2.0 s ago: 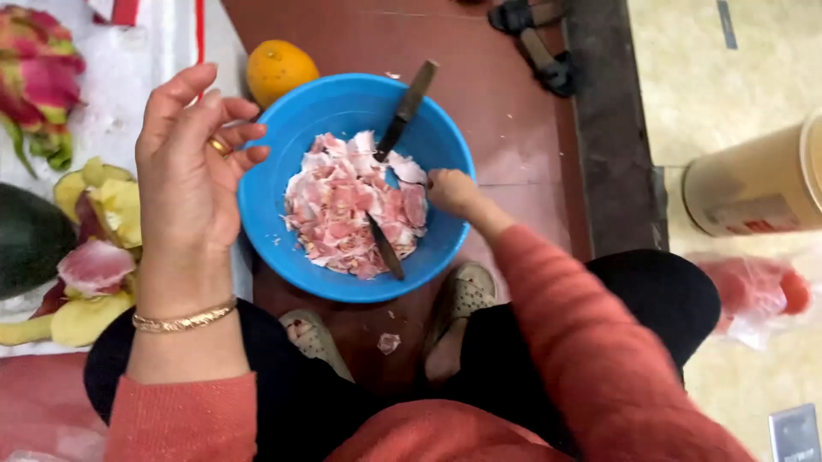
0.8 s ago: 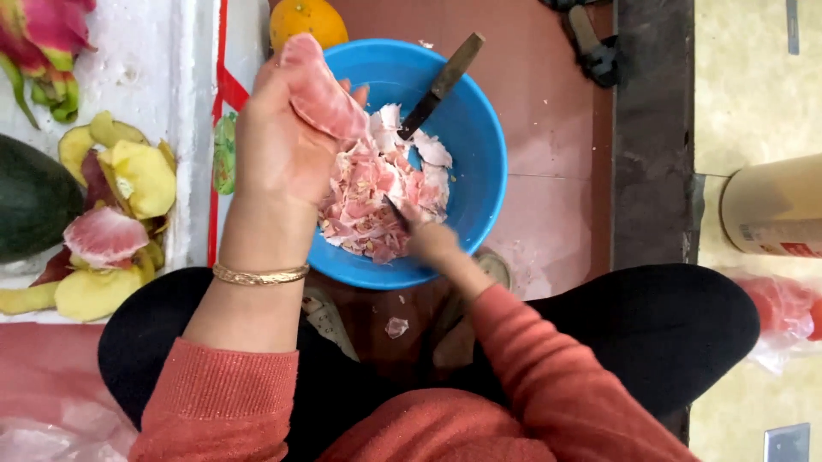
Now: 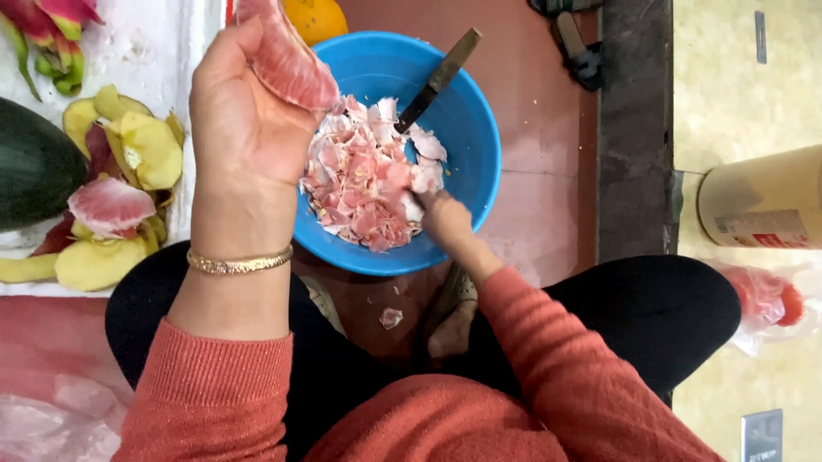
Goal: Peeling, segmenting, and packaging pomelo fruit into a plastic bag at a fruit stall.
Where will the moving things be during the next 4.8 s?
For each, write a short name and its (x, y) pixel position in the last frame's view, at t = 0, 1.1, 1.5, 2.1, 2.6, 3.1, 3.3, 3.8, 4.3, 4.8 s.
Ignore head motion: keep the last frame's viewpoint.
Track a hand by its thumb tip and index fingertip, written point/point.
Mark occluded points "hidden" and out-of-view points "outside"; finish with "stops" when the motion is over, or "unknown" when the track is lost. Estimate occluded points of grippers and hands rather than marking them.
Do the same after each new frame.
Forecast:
pink pomelo segment: (288, 58) (286, 51) (279, 46) (297, 48) (226, 43) (240, 33) (248, 50) (263, 48) (301, 71) (302, 80)
small dark paring knife: (423, 200) (412, 189) (438, 176) (470, 131) (427, 165) (400, 187) (411, 187) (444, 186) (372, 165) (366, 160)
left hand: (268, 20)/(258, 35) (263, 11)/(254, 41) (234, 3)/(250, 7) (265, 11)/(299, 22) outside outside (209, 3)/outside (220, 3)/outside outside/(277, 29) (234, 7)/(280, 50)
right hand: (419, 199)/(408, 186) (421, 198)/(411, 187) (445, 198)/(444, 174) (465, 150)/(469, 143) (393, 174)/(375, 156) (395, 197)/(383, 179) (377, 199)/(365, 190) (429, 164)/(432, 135) (394, 201)/(381, 152) (377, 192)/(373, 135)

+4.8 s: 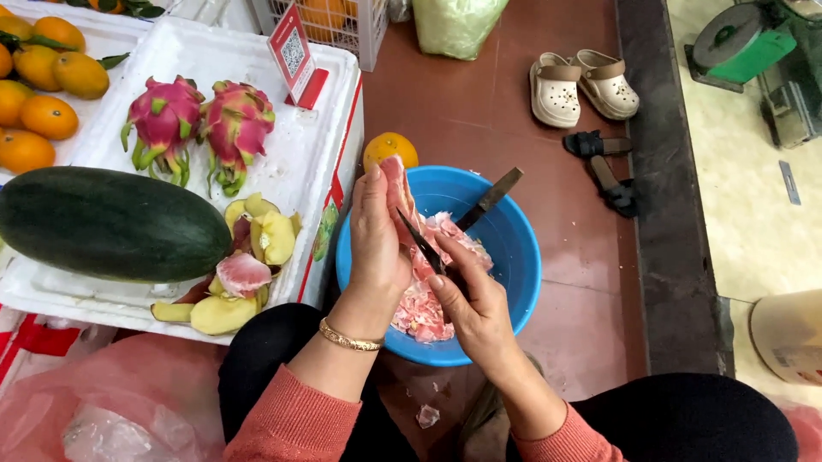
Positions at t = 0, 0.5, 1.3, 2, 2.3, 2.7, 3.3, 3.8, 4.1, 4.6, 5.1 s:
pink pomelo segment: (399, 199) (412, 207) (447, 206) (462, 234) (461, 239) (462, 247) (470, 261) stops
small dark paring knife: (430, 254) (435, 255) (507, 242) (470, 309) stops
left hand: (370, 159)/(389, 181) (385, 170)/(403, 187) (459, 217)/(441, 169) (470, 243)/(466, 191) (468, 247)/(466, 197) (476, 254)/(476, 208) (484, 260)/(488, 222) (488, 270)/(489, 231) (490, 272)/(489, 235) (485, 268)/(478, 224) (478, 271)/(485, 225)
right hand: (437, 278)/(439, 237) (446, 262)/(435, 225) (510, 243)/(500, 209) (478, 211)/(479, 199) (476, 216)/(475, 208) (481, 224)/(481, 221) (523, 213)/(531, 220) (489, 238)/(483, 234) (490, 231)/(484, 231) (485, 244)/(489, 233) (498, 235)/(492, 233)

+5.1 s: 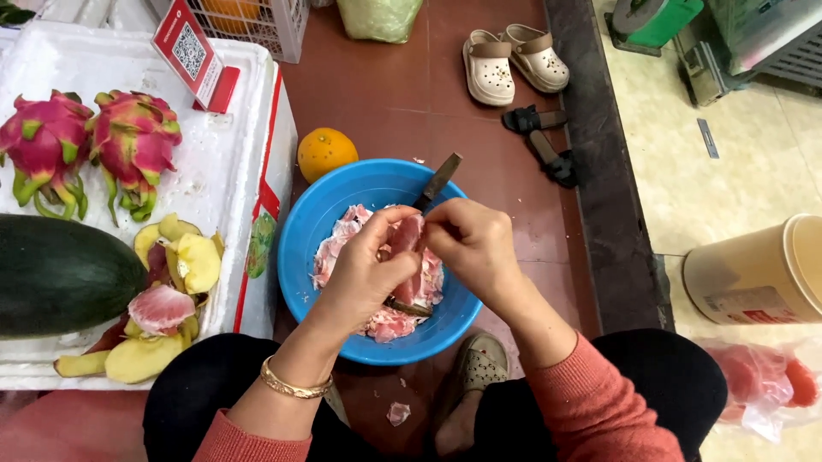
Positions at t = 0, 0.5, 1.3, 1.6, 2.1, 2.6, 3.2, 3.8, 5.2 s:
pink pomelo segment: (406, 250) (416, 254) (396, 248) (378, 222) (375, 227) (360, 224) (408, 224) (414, 230) (410, 231)
left hand: (416, 264)/(419, 215) (413, 252)/(423, 209) (380, 221)/(406, 202) (370, 217)/(369, 181) (365, 186)/(387, 197) (334, 192)/(368, 188) (408, 235)/(393, 193) (420, 251)/(408, 202) (418, 250)/(410, 202)
right hand: (434, 223)/(427, 223) (447, 233)/(440, 236) (424, 244)/(419, 253) (388, 259)/(393, 256) (411, 251)/(416, 250) (434, 243)/(432, 243) (429, 218)/(437, 208) (449, 207)/(448, 203) (440, 212)/(440, 207)

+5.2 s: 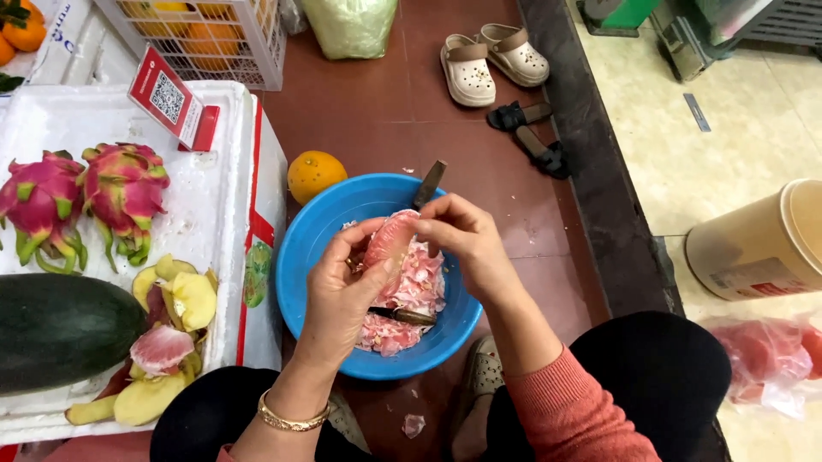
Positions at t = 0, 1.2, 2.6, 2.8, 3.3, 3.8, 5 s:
pink pomelo segment: (389, 245) (365, 239) (345, 222) (345, 223) (371, 237) (381, 240) (384, 245)
left hand: (397, 264)/(384, 218) (364, 242)/(351, 203) (341, 228)/(328, 188) (339, 233)/(326, 189) (366, 248)/(357, 203) (383, 262)/(375, 214) (383, 267)/(378, 221)
right hand: (417, 224)/(418, 218) (457, 267)/(401, 211) (433, 239)/(424, 226) (478, 261)/(406, 203) (433, 227)/(423, 207) (412, 216)/(413, 208) (424, 226)/(419, 225)

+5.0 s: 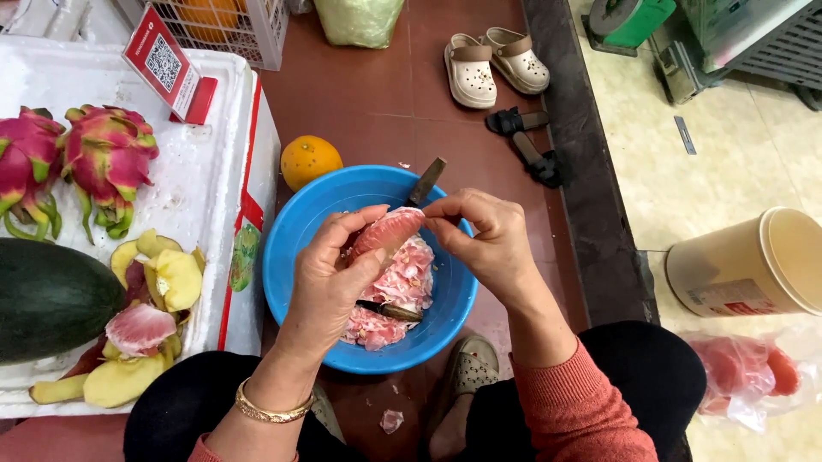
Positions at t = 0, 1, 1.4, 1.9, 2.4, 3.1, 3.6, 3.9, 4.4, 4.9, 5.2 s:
pink pomelo segment: (387, 235) (382, 243) (386, 249) (387, 245) (391, 242) (343, 237) (354, 249) (352, 239) (347, 239) (346, 236) (359, 217)
left hand: (383, 257)/(383, 210) (386, 256)/(393, 206) (407, 259)/(395, 205) (380, 238)/(401, 210) (382, 237)/(400, 208) (313, 214)/(334, 177) (327, 212)/(336, 193) (349, 224)/(345, 195) (346, 222)/(340, 190) (351, 224)/(341, 192) (378, 248)/(344, 171)
right hand: (429, 219)/(424, 217) (420, 236)/(418, 224) (420, 237)/(418, 235) (402, 241)/(403, 236) (399, 245)/(397, 237) (363, 262)/(362, 263) (362, 254)/(364, 260) (354, 264)/(358, 262) (364, 261)/(366, 261) (358, 259)/(356, 259) (380, 245)/(382, 242)

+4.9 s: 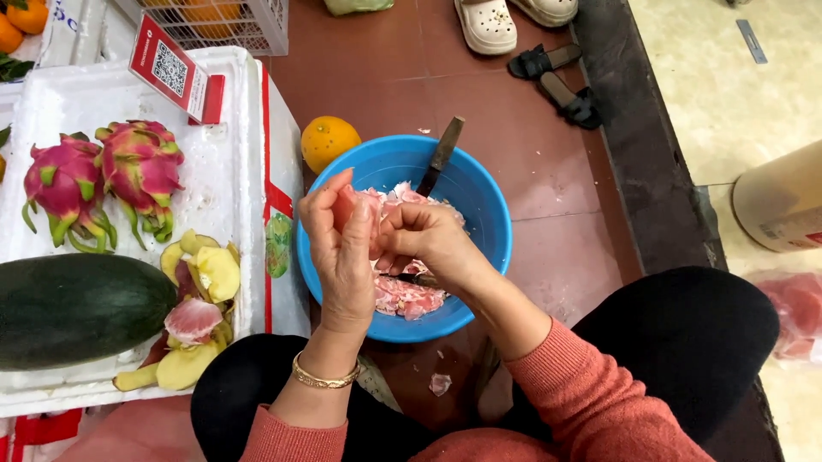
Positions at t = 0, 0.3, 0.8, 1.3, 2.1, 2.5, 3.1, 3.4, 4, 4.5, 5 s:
pink pomelo segment: (358, 217) (368, 196) (373, 196) (379, 198) (338, 203) (355, 213) (366, 218) (390, 225) (392, 228) (359, 211) (374, 222)
left hand: (357, 205)/(343, 173) (390, 225)/(342, 151) (391, 223)/(341, 162) (395, 227)/(357, 170) (324, 169)/(309, 179) (321, 190)/(343, 168) (332, 190)/(362, 179) (362, 192)/(389, 180) (378, 198)/(406, 195) (309, 194)/(350, 167) (361, 199)/(360, 175)
right hand: (376, 239)/(375, 238) (396, 222)/(398, 218) (405, 221)/(403, 219) (421, 219)/(420, 217) (367, 243)/(365, 239) (401, 239)/(398, 236) (383, 253)/(397, 249) (449, 164)/(462, 163) (410, 219)/(411, 209) (424, 216)/(429, 200) (386, 220)/(389, 215)

